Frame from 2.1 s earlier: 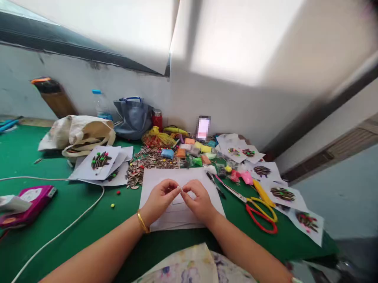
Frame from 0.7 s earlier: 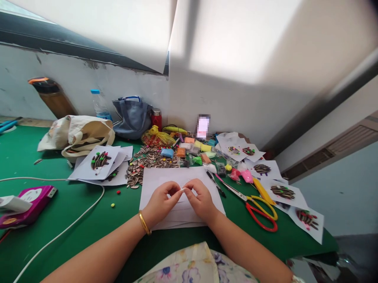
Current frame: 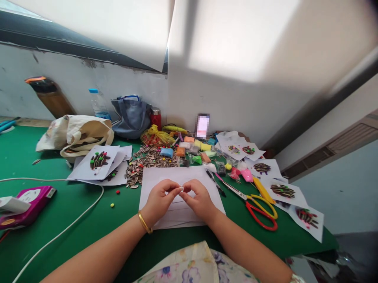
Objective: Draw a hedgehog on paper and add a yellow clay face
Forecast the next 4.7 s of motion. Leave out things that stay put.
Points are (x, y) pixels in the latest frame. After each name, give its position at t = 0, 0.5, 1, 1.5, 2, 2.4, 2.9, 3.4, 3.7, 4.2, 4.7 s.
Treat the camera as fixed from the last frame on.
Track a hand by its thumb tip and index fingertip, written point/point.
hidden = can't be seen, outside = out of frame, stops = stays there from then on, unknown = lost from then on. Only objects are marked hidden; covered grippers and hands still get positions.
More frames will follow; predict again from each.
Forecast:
small white clay piece: (182, 189) (182, 188) (182, 188) (181, 188) (189, 183) (181, 191) (204, 173) (203, 172) (203, 172) (189, 182) (183, 188)
left hand: (181, 188)/(180, 191) (183, 190)/(182, 188) (182, 189)/(181, 191) (181, 189)/(179, 183) (174, 189)/(177, 188) (177, 196)/(180, 198) (176, 198)/(180, 198) (175, 202)/(181, 198) (176, 203)/(182, 196) (178, 199)/(182, 200) (178, 198)/(182, 200)
right hand: (180, 193)/(182, 193) (183, 190)/(182, 190) (181, 191)/(182, 195) (184, 190)/(183, 191) (192, 181)/(190, 182) (184, 188)/(182, 189) (204, 170)/(204, 172) unknown

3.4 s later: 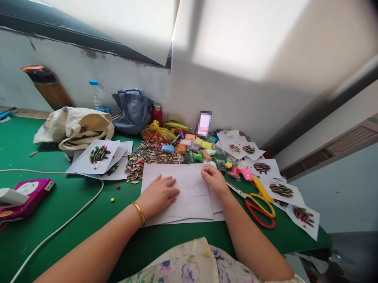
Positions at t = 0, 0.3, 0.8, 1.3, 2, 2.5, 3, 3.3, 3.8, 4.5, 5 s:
small white clay piece: (204, 170) (203, 170) (189, 179) (183, 185) stops
left hand: (175, 198)/(181, 194) (176, 199)/(182, 193) (178, 196)/(182, 196) (178, 195)/(182, 196) (178, 195)/(185, 188) (178, 196)/(185, 188) (178, 196)/(185, 188) (178, 196)/(185, 188) (178, 196)/(185, 188) (181, 196)/(184, 184) (182, 197)/(185, 184)

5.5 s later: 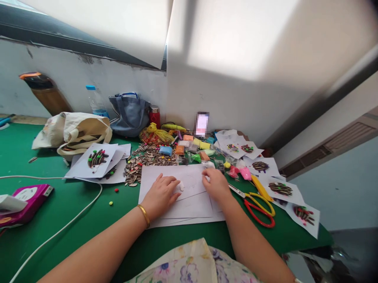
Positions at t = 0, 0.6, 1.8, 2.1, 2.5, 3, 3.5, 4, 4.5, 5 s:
pink clay sculpting tool: hidden hidden hidden (202, 170) (198, 183) (199, 182) (195, 187) stops
left hand: (179, 194)/(181, 184) (177, 195)/(180, 188) (178, 197)/(180, 188) (180, 197)/(180, 188) (180, 200)/(180, 188) (179, 202)/(182, 193) (179, 200)/(185, 188) stops
right hand: (205, 178)/(202, 176) (218, 173)/(217, 173) (217, 159)/(217, 159) (203, 168)/(202, 165) (192, 182)/(191, 180) (192, 179)/(188, 178) (191, 187)/(188, 188) stops

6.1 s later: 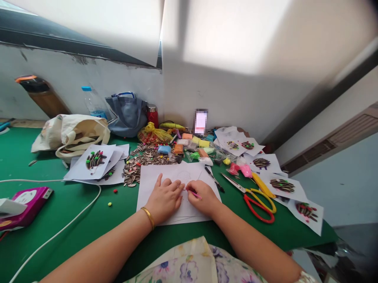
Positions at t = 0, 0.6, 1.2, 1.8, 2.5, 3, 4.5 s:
pink clay sculpting tool: (193, 193) (197, 186) (197, 191) (196, 198) (192, 201) (194, 198) (193, 206)
stack of large white paper sheets: (183, 199) (182, 199) (181, 207) stops
left hand: (182, 196)/(186, 186) (178, 197)/(180, 189) (181, 202)/(186, 190) (181, 202)/(186, 191) (181, 200)/(187, 191) (182, 203)/(186, 190) (181, 203)/(188, 194)
right hand: (191, 192)/(188, 191) (193, 185)/(189, 182) (194, 191)/(190, 189) (193, 198)/(189, 194) (190, 201)/(186, 199) (191, 196)/(189, 195) (191, 203)/(190, 202)

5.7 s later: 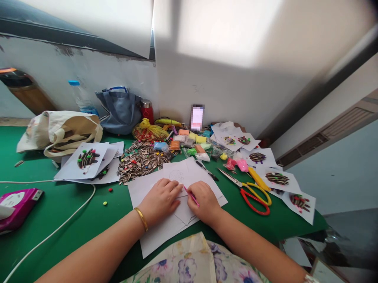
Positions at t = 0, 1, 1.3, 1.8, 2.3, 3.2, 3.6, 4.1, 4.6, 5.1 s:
pink clay sculpting tool: (191, 197) (194, 197) (193, 195) (190, 195) (186, 195) (190, 202) (193, 194) (191, 192) (193, 181) (189, 180)
small paper with hedgehog sketch: (179, 178) (179, 178) (179, 178) (179, 178) (179, 178) (178, 180) (178, 180) (172, 185) stops
left hand: (179, 200)/(185, 189) (178, 201)/(184, 193) (177, 202)/(183, 194) (177, 201)/(182, 195) (178, 201)/(182, 195) (180, 196)/(177, 195) (178, 195)/(178, 195) (167, 182)/(168, 181) (166, 179)/(166, 179) (168, 178)/(168, 178)
right hand: (191, 195)/(189, 196) (193, 196)/(191, 196) (192, 195)/(189, 195) (192, 196)/(188, 196) (191, 197)/(187, 197) (189, 201)/(186, 203) (191, 194)/(188, 193) (190, 193)/(186, 190) (193, 185)/(188, 182) (203, 160)/(200, 157)

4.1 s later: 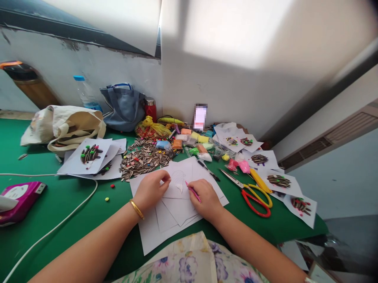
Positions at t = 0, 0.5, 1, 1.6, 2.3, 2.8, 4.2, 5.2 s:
pink clay sculpting tool: (193, 191) (195, 180) (191, 179) (187, 178) (206, 155) (188, 176) (191, 180) (189, 177)
white clay lump: (206, 156) (206, 156) (201, 156) (177, 180) (200, 162) (203, 167) stops
left hand: (169, 180)/(170, 179) (167, 177)/(168, 177) (170, 176)/(171, 176) (173, 179)/(175, 179) (173, 183)/(173, 175) (173, 191)/(178, 179) (173, 191)/(183, 189) (168, 191)/(178, 178)
right hand: (191, 192)/(187, 189) (194, 184)/(190, 181) (205, 160)/(202, 157) (184, 181)/(180, 178) (202, 164)/(200, 160) (190, 182)/(182, 178) (187, 187)/(185, 180) (188, 184)/(183, 178)

